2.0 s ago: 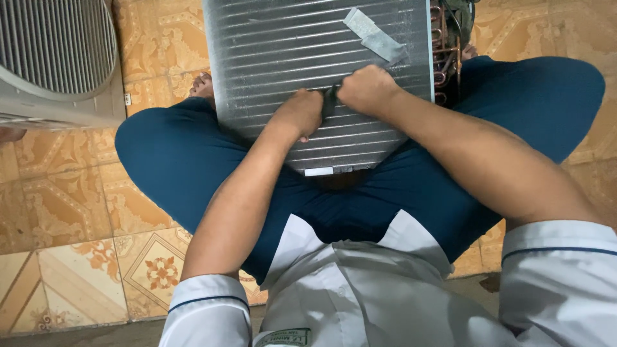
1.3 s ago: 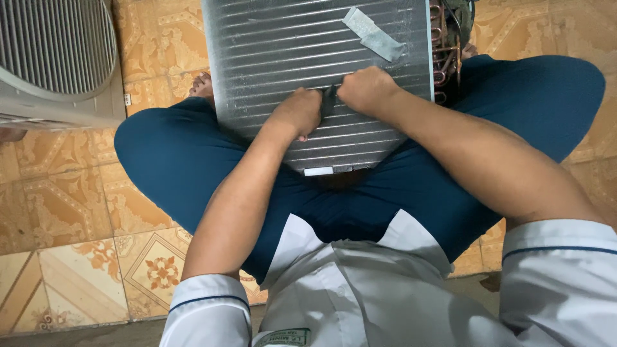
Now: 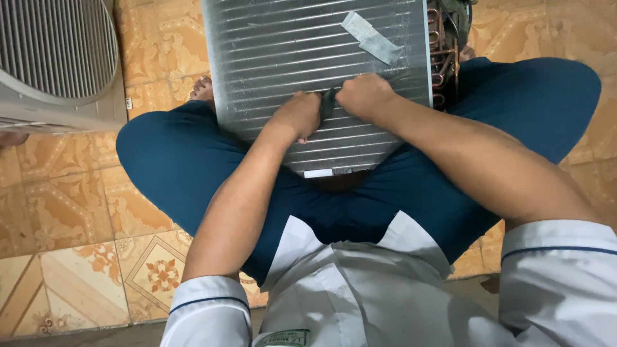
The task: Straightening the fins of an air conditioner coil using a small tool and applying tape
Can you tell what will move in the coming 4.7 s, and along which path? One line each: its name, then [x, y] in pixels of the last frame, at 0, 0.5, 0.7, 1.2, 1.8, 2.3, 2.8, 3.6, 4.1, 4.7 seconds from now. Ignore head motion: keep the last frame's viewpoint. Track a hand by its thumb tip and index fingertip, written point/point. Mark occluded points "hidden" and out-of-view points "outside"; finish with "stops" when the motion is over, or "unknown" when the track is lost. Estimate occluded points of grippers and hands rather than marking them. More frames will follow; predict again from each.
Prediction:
flat grey metal strip with white end: [326, 104] [325, 104] [325, 104] [317, 95] [318, 97] [319, 99] [321, 103] stops
thin dark pointed metal tool: [335, 90] [335, 90] [336, 90] hidden hidden hidden hidden [363, 78] [368, 37] [348, 74]
left hand: [312, 119]/[313, 123] [313, 121]/[312, 126] [314, 118]/[315, 123] [301, 109]/[308, 102] [304, 111]/[312, 99] [303, 111]/[310, 101] [305, 110]/[308, 111] [293, 123]/[296, 126] [304, 116]/[303, 117] [303, 118]/[306, 113]
right hand: [348, 98]/[355, 102] [349, 98]/[358, 102] [348, 99]/[357, 104] [358, 90]/[360, 94] [357, 98]/[361, 97] [355, 94]/[360, 97] [350, 94]/[359, 99] [376, 59]/[369, 54] [351, 57]/[348, 76] [333, 81]/[349, 89]

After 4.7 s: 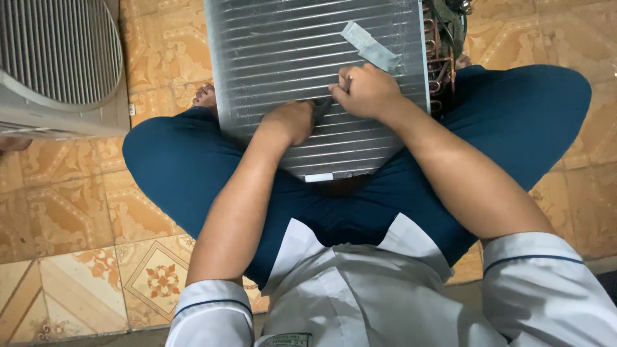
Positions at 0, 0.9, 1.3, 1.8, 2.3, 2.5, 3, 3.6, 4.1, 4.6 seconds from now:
left hand: [304, 124]/[306, 118] [293, 109]/[295, 107] [296, 105]/[301, 102] [294, 102]/[299, 102] [295, 117]/[294, 114] [290, 126]/[290, 123] [311, 124]/[311, 128] [312, 121]/[313, 122] stops
right hand: [333, 87]/[349, 95] [335, 89]/[346, 104] [335, 92]/[334, 96] [339, 91]/[333, 94] [337, 98]/[334, 96] [339, 101]/[335, 94] [337, 103]/[329, 82] [341, 98]/[330, 76] [340, 99]/[330, 79] [343, 100]/[326, 81]

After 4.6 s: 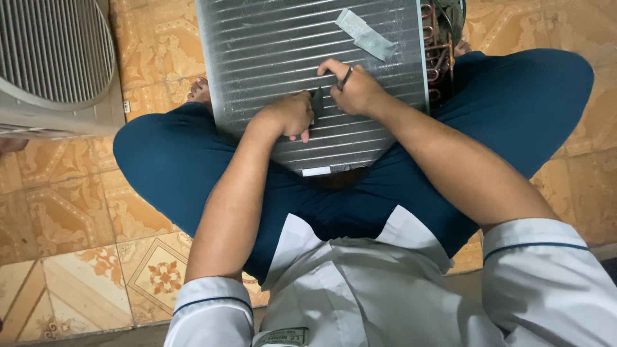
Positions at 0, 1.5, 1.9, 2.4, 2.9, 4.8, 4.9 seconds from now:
flat grey metal strip with white end: [316, 103] [317, 102] [317, 101] [317, 101] [317, 102] [291, 25] [290, 26]
thin dark pointed metal tool: [344, 78] [343, 78] [342, 76] [344, 77] [349, 66] [310, 68] [309, 69]
left hand: [305, 115]/[308, 116] [309, 117]/[308, 114] [304, 116]/[308, 115] [306, 118]/[308, 114] [303, 116]/[306, 121] [293, 49]/[285, 24] [292, 50]/[285, 24]
right hand: [339, 92]/[321, 73] [337, 87]/[322, 75] [337, 91]/[327, 72] [340, 88]/[322, 76] [338, 75]/[329, 60] unknown

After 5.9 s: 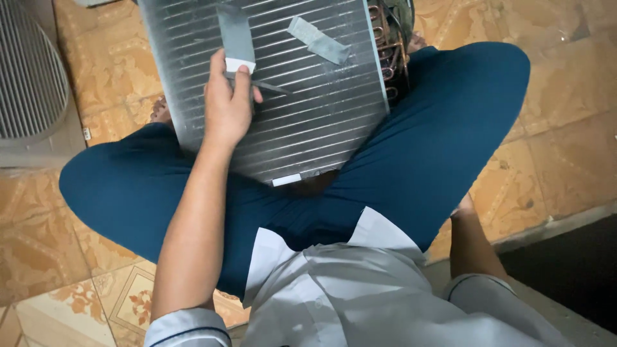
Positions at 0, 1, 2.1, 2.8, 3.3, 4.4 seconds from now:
flat grey metal strip with white end: [236, 40] [242, 41] [245, 42] [246, 43] [248, 44] [255, 49]
thin dark pointed metal tool: [260, 85] [267, 88] [269, 89] [269, 90] [269, 90] [271, 95]
left hand: [241, 69]/[235, 46] [246, 71]/[240, 50] [246, 71]/[240, 49] [247, 73]/[244, 50] [248, 74]/[244, 51] [256, 76]/[250, 57]
right hand: [479, 172]/[472, 174] [482, 157]/[482, 155] [478, 147]/[482, 133] [472, 151]/[477, 136] [477, 149]/[483, 135] [471, 148]/[483, 137]

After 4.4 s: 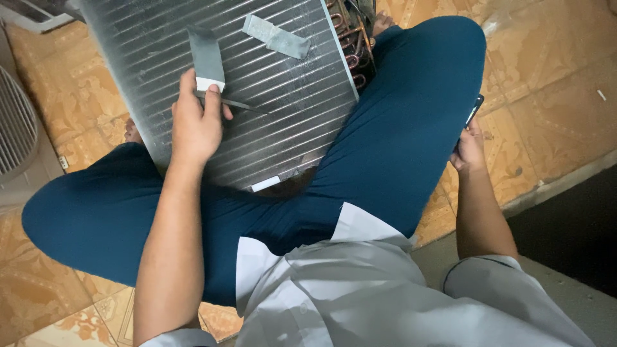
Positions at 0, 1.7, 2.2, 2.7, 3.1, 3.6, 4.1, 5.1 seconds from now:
flat grey metal strip with white end: [206, 60] [198, 61] [223, 76] [241, 120] [243, 125] [248, 120] [248, 119] [235, 119]
thin dark pointed metal tool: [231, 103] [229, 104] [246, 108] [269, 77] [265, 85] stops
left hand: [211, 87]/[204, 68] [205, 90]/[199, 69] [224, 97]/[221, 80] [234, 132]/[239, 122] [239, 125]/[224, 141] [240, 132]/[224, 120] [235, 131]/[225, 114] [222, 131]/[226, 116]

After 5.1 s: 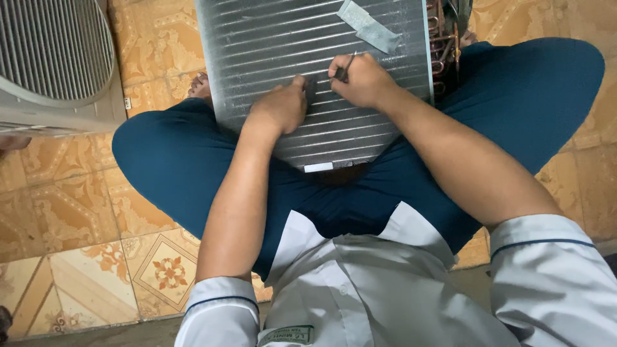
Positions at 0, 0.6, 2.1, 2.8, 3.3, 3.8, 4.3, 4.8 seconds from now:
flat grey metal strip with white end: [309, 93] [321, 98] stops
left hand: [296, 102]/[300, 88] [312, 106]/[314, 94] [312, 103]/[312, 94] [312, 104]/[310, 93] [313, 104]/[313, 92] [313, 104]/[313, 92] [311, 106]/[313, 91] [310, 105]/[311, 97]

